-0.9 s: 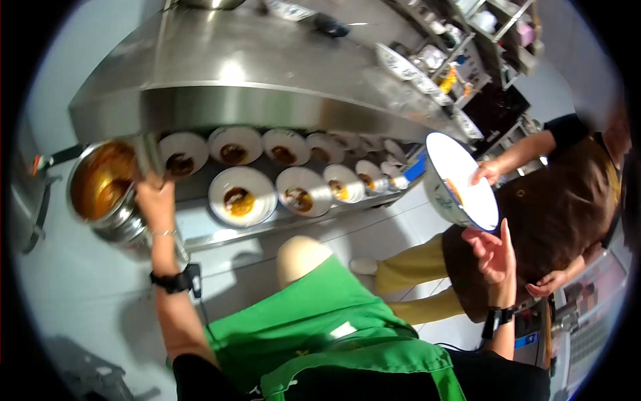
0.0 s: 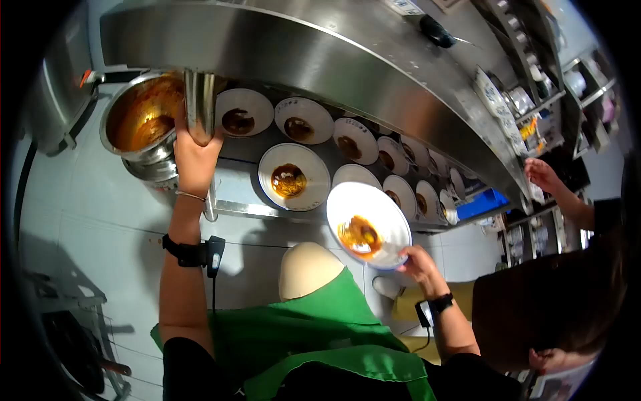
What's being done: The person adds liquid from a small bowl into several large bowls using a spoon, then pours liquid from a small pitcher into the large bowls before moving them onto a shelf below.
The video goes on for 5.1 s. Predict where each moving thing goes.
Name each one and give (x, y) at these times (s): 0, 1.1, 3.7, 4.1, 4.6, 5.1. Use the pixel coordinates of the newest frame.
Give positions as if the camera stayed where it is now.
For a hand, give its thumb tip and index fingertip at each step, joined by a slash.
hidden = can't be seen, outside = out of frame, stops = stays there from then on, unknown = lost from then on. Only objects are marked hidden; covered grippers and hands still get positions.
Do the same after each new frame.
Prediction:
white blue-rimmed bowl with sauce: (368, 225) (357, 115) (363, 108) stops
white blue-rimmed bowl with sauce: hidden hidden (460, 218) (460, 218) (453, 214) (346, 154)
right hand: (402, 248)/(394, 248) (363, 124)/(366, 125) (368, 180)/(360, 178) (460, 264)/(428, 278) (464, 247)/(455, 247) (380, 176)/(368, 180)

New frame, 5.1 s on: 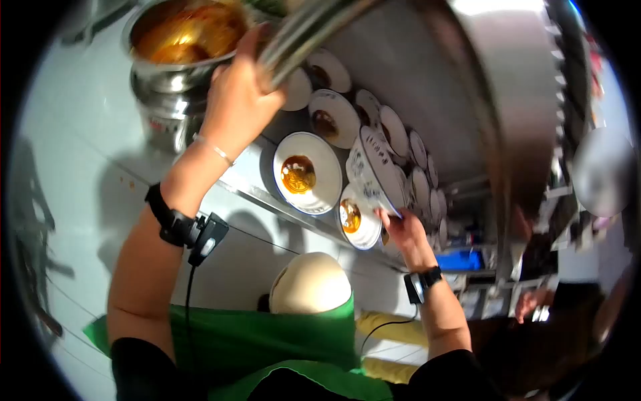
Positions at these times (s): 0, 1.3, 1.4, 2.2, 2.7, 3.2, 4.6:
white blue-rimmed bowl with sauce: (376, 172) (356, 83) (359, 83) (366, 84) (366, 84) (366, 84) hidden
white blue-rimmed bowl with sauce: hidden hidden hidden (473, 290) (473, 290) (459, 281) (317, 82)
left hand: (279, 78)/(266, 24) (282, 102)/(271, 53) (281, 100)/(271, 51) (293, 73)/(266, 22) (293, 77)/(278, 26) (295, 78)/(277, 23) (277, 86)/(266, 35)
right hand: (398, 207)/(385, 206) (349, 95)/(361, 100) (352, 96)/(362, 101) (392, 214)/(379, 212) (479, 320)/(446, 340) (447, 314)/(444, 301) (330, 84)/(319, 85)

